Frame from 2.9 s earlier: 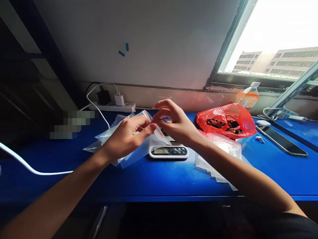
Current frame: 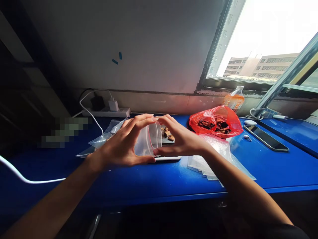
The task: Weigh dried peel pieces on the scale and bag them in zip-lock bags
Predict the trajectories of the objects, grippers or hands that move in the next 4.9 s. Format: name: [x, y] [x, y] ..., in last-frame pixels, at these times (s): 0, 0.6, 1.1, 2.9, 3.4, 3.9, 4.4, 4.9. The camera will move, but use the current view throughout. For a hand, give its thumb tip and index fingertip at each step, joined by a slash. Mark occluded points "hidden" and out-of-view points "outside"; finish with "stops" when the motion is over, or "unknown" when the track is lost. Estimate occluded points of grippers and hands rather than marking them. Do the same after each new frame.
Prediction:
clear zip-lock bag: [147, 141] [134, 128] [132, 129] [124, 133] [135, 132] [161, 152] [157, 155] [154, 164]
bunch of dried peel pieces: [168, 135] [159, 133] [159, 131] hidden hidden [169, 163] [165, 167] [162, 175]
left hand: [155, 159]/[157, 120] [145, 143]/[133, 101] [144, 139]/[133, 101] [151, 133]/[129, 98] [146, 135]/[122, 97] [148, 126]/[148, 121] [144, 126]/[143, 117] [149, 132]/[145, 122]
right hand: [155, 155]/[151, 124] [151, 139]/[155, 134] [150, 135]/[158, 135] [100, 99]/[120, 110] [148, 121]/[161, 130] [175, 120]/[180, 118] [173, 125]/[175, 119] [152, 132]/[143, 118]

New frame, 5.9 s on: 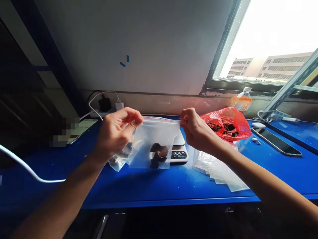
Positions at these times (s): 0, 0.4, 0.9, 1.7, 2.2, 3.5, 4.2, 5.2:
clear zip-lock bag: [154, 142] [116, 132] [120, 137] [131, 143] stops
bunch of dried peel pieces: [158, 155] [124, 143] [127, 143] hidden hidden hidden hidden hidden
large dark dried peel cluster: hidden hidden hidden [171, 137] [166, 131] [167, 127] [167, 129] [163, 134]
left hand: [138, 117]/[137, 118] [111, 106]/[110, 104] [124, 111]/[123, 107] [139, 131]/[141, 128] [142, 131]/[143, 129] [167, 129]/[168, 122] [167, 133]/[171, 124] [159, 131]/[161, 125]
right hand: [186, 125]/[182, 119] [237, 123]/[230, 122] [221, 124]/[219, 126] [178, 134]/[171, 135] [172, 132]/[171, 133] [174, 128]/[165, 126] [174, 130]/[168, 133] [229, 126]/[231, 129]

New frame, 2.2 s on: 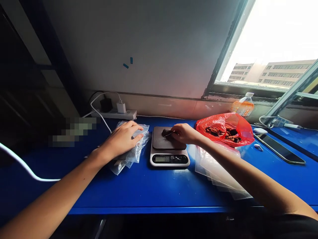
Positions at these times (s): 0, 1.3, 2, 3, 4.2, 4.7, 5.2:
left hand: [144, 134]/[145, 131] [169, 133]/[170, 125] [168, 136]/[173, 127] [161, 134]/[163, 128] [154, 133]/[157, 130] [156, 135]/[158, 131] [157, 136]/[160, 131]
right hand: [174, 135]/[172, 136] [176, 131]/[167, 129] [176, 133]/[170, 136] [231, 131]/[233, 133] [184, 135]/[182, 136] [185, 138]/[186, 135] [185, 133]/[187, 135]

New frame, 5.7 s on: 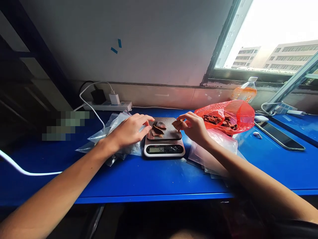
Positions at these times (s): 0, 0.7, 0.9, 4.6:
curved dried peel piece: [177, 125] [170, 126] stops
left hand: [150, 127]/[153, 122] [149, 126]/[153, 121] [149, 126]/[153, 122] [130, 125]/[132, 116]
right hand: [183, 122]/[177, 122] [185, 124]/[175, 116] [193, 116]/[186, 113] [214, 106]/[208, 98]

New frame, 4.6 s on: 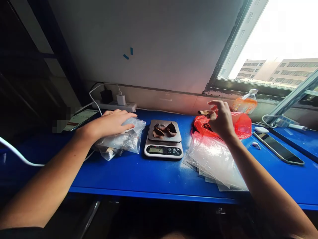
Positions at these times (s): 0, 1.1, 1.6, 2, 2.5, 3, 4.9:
small dried peel piece: hidden hidden hidden hidden [194, 125] [198, 119] hidden
left hand: [134, 125]/[136, 116] [141, 128]/[145, 123] [139, 127]/[143, 121] [140, 128]/[143, 122] [141, 128]/[144, 123] stops

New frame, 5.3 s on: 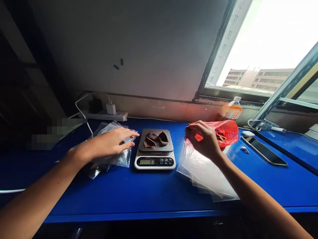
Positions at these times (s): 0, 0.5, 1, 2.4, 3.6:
small dried peel piece: [189, 131] [155, 143] [177, 131] [175, 135] [177, 133]
tiny dried peel fragment: hidden hidden [138, 130] [143, 134] [142, 135]
left hand: [135, 143]/[140, 136] [158, 153]/[160, 142] [140, 133]/[139, 128] [140, 136]/[149, 128] [141, 136]/[150, 131]
right hand: [188, 132]/[188, 132] [157, 148]/[155, 146] [177, 136]/[175, 127] [178, 136]/[169, 130] [181, 134]/[174, 130]

